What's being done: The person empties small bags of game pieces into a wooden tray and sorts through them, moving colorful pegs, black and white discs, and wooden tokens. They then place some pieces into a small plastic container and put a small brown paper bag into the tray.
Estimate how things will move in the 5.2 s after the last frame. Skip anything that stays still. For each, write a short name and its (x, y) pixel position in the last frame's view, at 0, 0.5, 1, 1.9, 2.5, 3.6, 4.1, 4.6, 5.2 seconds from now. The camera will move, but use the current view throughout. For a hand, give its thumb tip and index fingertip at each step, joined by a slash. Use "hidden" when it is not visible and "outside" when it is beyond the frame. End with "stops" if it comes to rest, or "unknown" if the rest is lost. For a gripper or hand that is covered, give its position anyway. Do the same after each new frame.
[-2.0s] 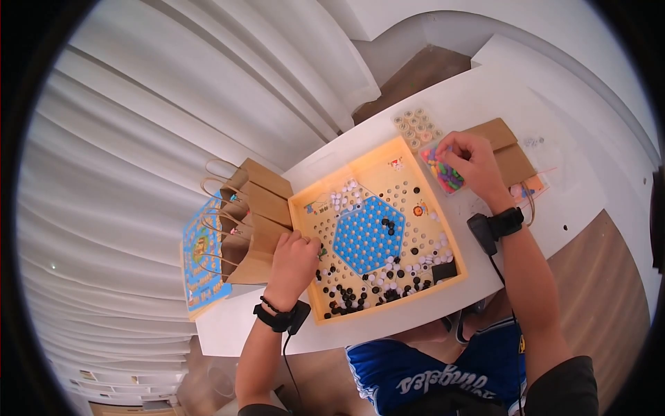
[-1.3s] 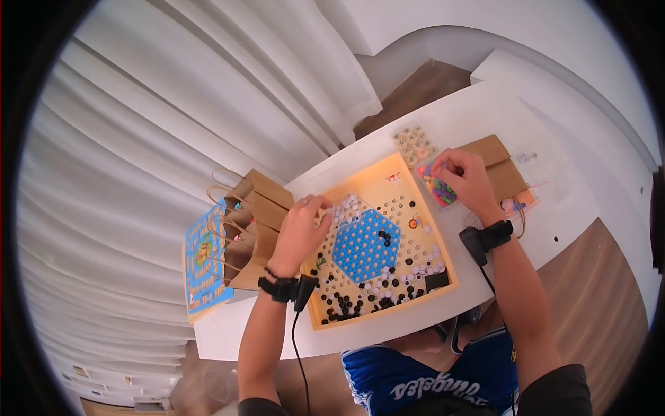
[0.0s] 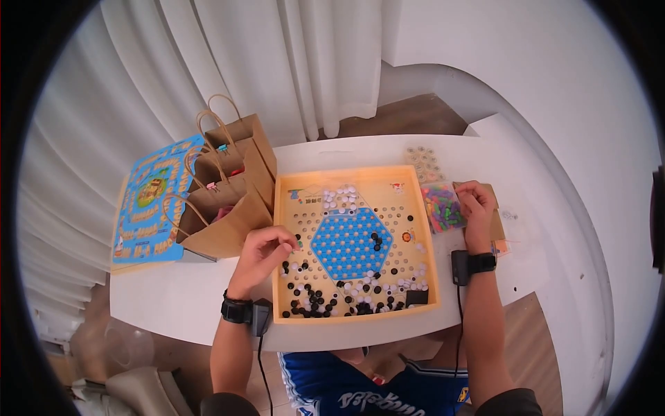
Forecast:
white game disc: hidden hidden hidden hidden hidden (284, 279) (292, 279) (321, 222) hidden
left hand: (289, 245)/(293, 248) (298, 235)/(301, 239) (294, 235)/(295, 245) (282, 231)/(287, 245) stops
right hand: (463, 192)/(458, 193) (460, 193)/(455, 193) (419, 218)/(410, 214) (317, 264)/(315, 258) (288, 278)/(285, 267) (297, 286)/(293, 285) (306, 284)/(301, 280) (328, 229)/(326, 225) (303, 299)/(303, 288)

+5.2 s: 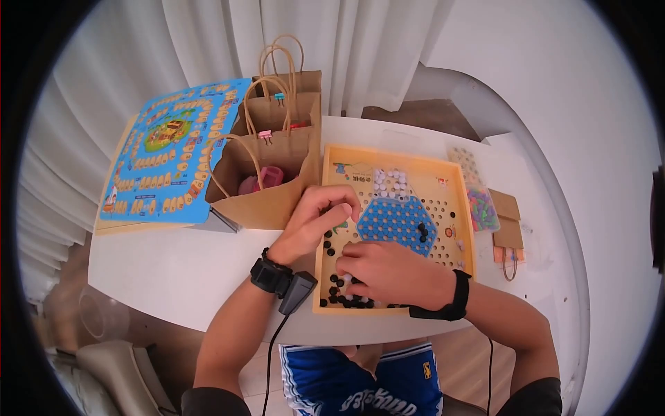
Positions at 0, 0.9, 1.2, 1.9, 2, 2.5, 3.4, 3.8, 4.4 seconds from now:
white game disc: (346, 279) (394, 190) hidden hidden hidden hidden hidden hidden hidden
right hand: (352, 287)/(353, 275) (395, 201)/(394, 194) (399, 204)/(400, 201) (395, 263)/(391, 256) (388, 274)/(385, 268) (398, 228)/(394, 225) (380, 261)/(368, 256) (370, 263)/(367, 257) (374, 300)/(369, 298)

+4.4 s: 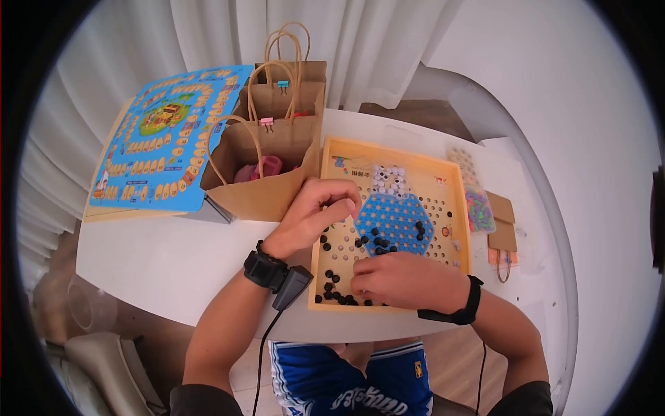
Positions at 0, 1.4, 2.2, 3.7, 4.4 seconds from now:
white game disc: hidden hidden hidden (395, 272) (406, 186)
right hand: (371, 298)/(366, 295) (380, 304)/(374, 300) (398, 282)/(397, 276) (401, 275)/(400, 271) (410, 195)/(408, 187)

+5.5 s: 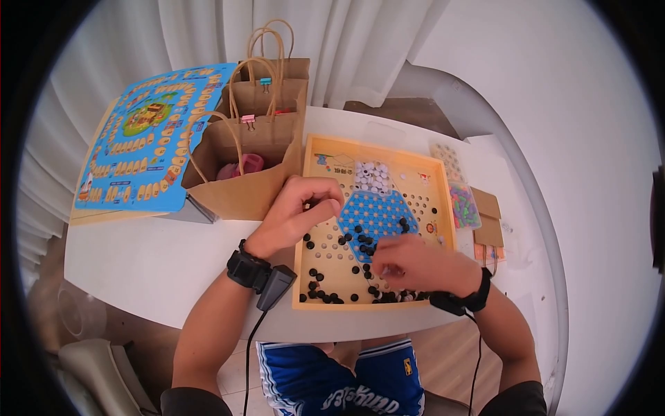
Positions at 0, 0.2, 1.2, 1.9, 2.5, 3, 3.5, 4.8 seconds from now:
white game disc: (376, 274) (390, 200) hidden hidden hidden hidden hidden hidden
white game disc: hidden hidden hidden (392, 278) (391, 265) hidden hidden (429, 182)
left hand: (333, 209)/(330, 215) (333, 208)/(331, 215) (334, 208)/(330, 216) (335, 208)/(332, 216) (335, 208)/(330, 217) (334, 208)/(331, 215) (337, 210)/(336, 215) (390, 294)/(397, 287)
right hand: (387, 276)/(385, 272) (393, 206)/(392, 199) (400, 283)/(400, 278) (398, 277)/(398, 273) (401, 268)/(398, 263) (412, 173)/(405, 170) (463, 203)/(456, 211) (461, 211)/(455, 215)

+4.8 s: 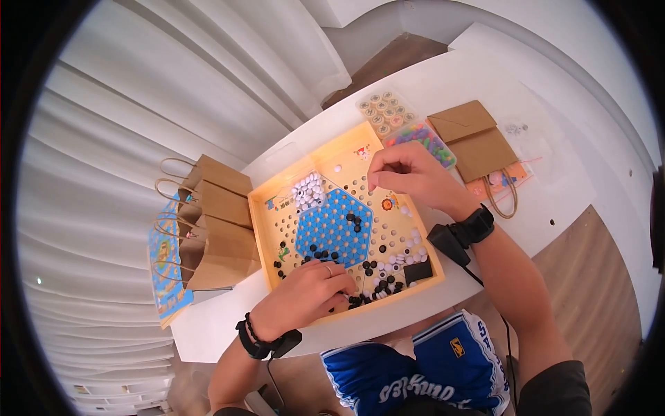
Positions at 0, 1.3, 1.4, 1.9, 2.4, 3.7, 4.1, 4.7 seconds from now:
white game disc: hidden hidden hidden hidden hidden (378, 260) (365, 252) (286, 199)
left hand: (345, 301)/(349, 293) (380, 275)/(383, 265) (378, 277)/(381, 267) (342, 240)/(343, 232) (294, 215)/(293, 211) (265, 246)/(271, 249) stops
right hand: (375, 180)/(375, 187) (373, 182)/(373, 188) (373, 183)/(373, 188) (373, 182)/(374, 187) (373, 182)/(374, 188) (388, 265)/(382, 259) (368, 254)/(364, 248) (294, 201)/(290, 196)

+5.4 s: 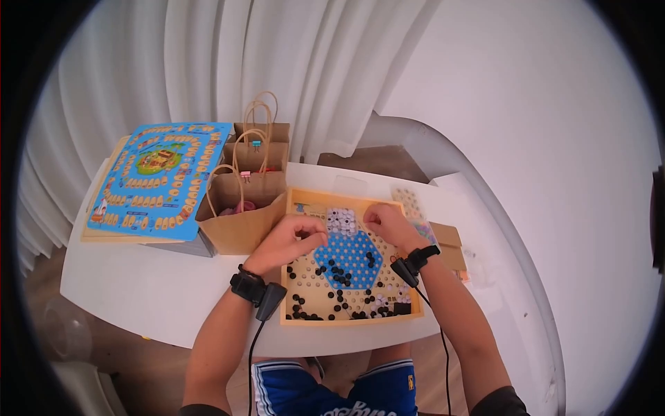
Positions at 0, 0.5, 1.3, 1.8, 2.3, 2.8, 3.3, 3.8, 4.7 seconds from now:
white game disc: hidden hidden hidden (378, 297) (371, 249) hidden hidden hidden hidden
white game disc: hidden hidden hidden hidden hidden hidden (374, 298) (375, 275) hidden
right hand: (369, 225)/(368, 221) (393, 281)/(391, 279) (359, 224)/(357, 218) (384, 299)/(379, 292) (375, 252)/(371, 247) (375, 294)/(372, 284) (377, 299)/(376, 294) (380, 274)/(377, 271) (401, 282)/(395, 273)

